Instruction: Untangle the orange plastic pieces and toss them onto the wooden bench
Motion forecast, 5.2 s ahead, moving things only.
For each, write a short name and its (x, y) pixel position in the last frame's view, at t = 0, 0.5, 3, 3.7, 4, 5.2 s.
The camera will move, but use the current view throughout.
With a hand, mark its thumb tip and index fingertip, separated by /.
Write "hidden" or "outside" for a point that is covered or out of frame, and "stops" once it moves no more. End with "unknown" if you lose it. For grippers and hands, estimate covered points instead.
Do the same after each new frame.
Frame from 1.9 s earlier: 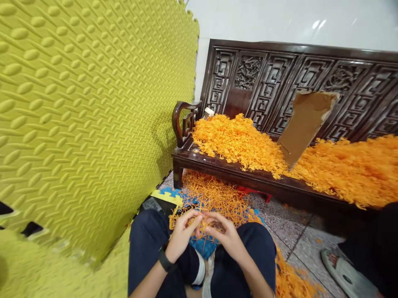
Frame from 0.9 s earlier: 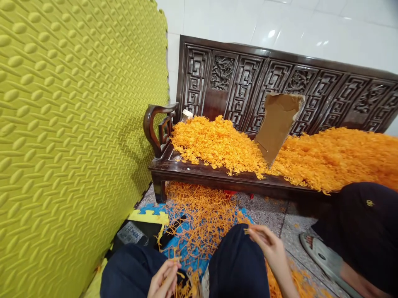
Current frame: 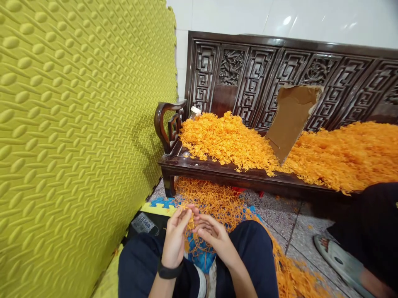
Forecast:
tangled bunch of orange plastic pieces: (190, 228) (201, 235) (192, 249) (200, 235) (204, 228) (159, 287)
left hand: (193, 212)/(193, 207) (198, 214)/(199, 212) (193, 228)/(194, 227) (195, 204)/(197, 199) (201, 206)/(202, 196) (183, 256)/(186, 251)
right hand: (199, 231)/(195, 220) (203, 224)/(202, 222) unknown

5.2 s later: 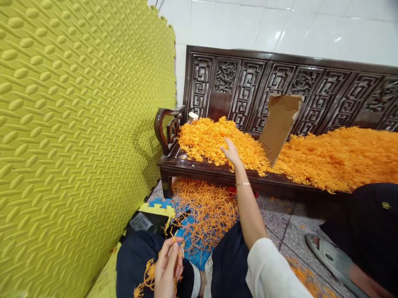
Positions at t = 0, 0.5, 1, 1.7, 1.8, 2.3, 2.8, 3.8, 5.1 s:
tangled bunch of orange plastic pieces: (155, 271) (187, 229) (182, 221) (190, 204) (191, 200) (195, 214) (203, 226) (203, 226) (180, 220)
left hand: (178, 244)/(181, 241) (180, 208)/(186, 201) (168, 202)/(175, 192) (185, 202)/(199, 199) (189, 200)/(190, 190) (199, 221)/(200, 209) (213, 231)/(210, 224) (217, 239)/(214, 234) (193, 224)/(187, 222)
right hand: (224, 139)/(221, 137) (192, 216)/(187, 208) (182, 238)/(182, 220) (203, 231)/(189, 232) (207, 230)/(193, 230) (209, 222)/(211, 219) (212, 220)/(212, 213) (212, 216)/(214, 217) (208, 204)/(195, 205)

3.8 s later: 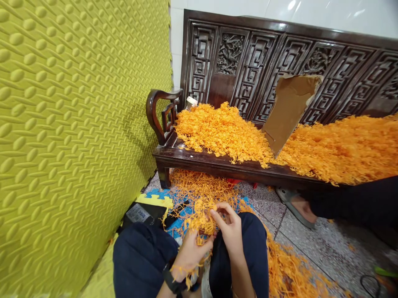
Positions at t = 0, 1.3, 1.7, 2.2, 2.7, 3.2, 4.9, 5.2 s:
tangled bunch of orange plastic pieces: (203, 222) (178, 216) (182, 239) (172, 239) (177, 202) (197, 222) (205, 226) (201, 225)
left hand: (218, 237)/(214, 230) (191, 221)/(186, 217) (194, 249)/(185, 237) (184, 242)/(177, 230) (190, 207)/(182, 197) (206, 226)/(199, 216) (212, 245)/(208, 219) (205, 240)/(201, 217)
right hand: (212, 211)/(215, 212) (209, 200)/(194, 200) (237, 197)/(236, 198) (248, 116)/(259, 110) (211, 177)/(206, 175) (222, 183)/(221, 186) (214, 182)/(214, 185) (208, 171)/(207, 175)

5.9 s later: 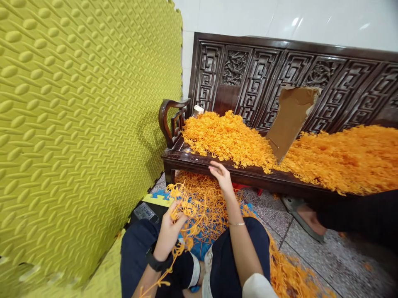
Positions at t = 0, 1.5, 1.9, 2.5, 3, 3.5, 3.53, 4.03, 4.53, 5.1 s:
tangled bunch of orange plastic pieces: (183, 211) (210, 223) (198, 218) (183, 210) (186, 220) (204, 216) (205, 217) (179, 245) (179, 210) (188, 214)
left hand: (188, 214)/(184, 204) (202, 240)/(204, 255) unknown
right hand: (211, 167)/(211, 162) (233, 177)/(234, 180) (275, 129)/(273, 127) (198, 175)/(191, 173) (195, 207)/(194, 205) (210, 184)/(211, 185) (211, 184)/(213, 185) (309, 148)/(310, 148) (208, 168)/(205, 166) (206, 186)/(206, 189)

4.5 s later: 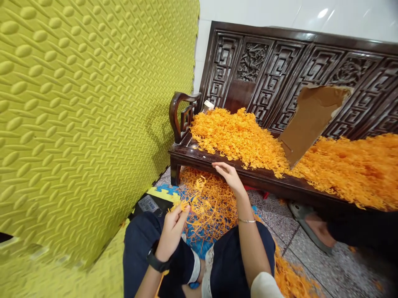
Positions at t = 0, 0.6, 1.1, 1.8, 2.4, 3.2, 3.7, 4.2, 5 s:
tangled bunch of orange plastic pieces: (185, 207) (195, 213) (237, 246) (186, 211) (190, 203) (236, 264) (221, 261) (211, 259) (185, 203)
left hand: (189, 208)/(189, 219) (200, 215)/(197, 230) (232, 243)/(234, 267) (187, 213)/(185, 230) (198, 203)/(198, 220) (226, 271)/(229, 296) unknown
right hand: (217, 167)/(214, 165) (216, 186)/(215, 189) (264, 191)/(264, 193) (241, 145)/(249, 141) (200, 203)/(200, 190) (254, 213)/(257, 212) unknown

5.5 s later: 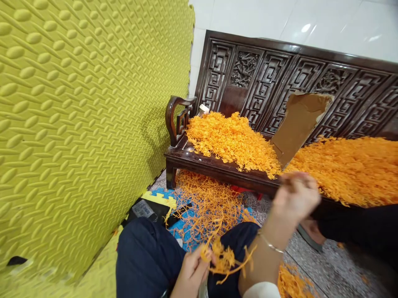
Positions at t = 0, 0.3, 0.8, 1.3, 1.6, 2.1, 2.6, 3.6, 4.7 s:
tangled bunch of orange plastic pieces: (220, 256) (209, 242) (188, 216) (194, 216) (187, 216) (182, 232) (174, 226) (185, 215) (174, 230)

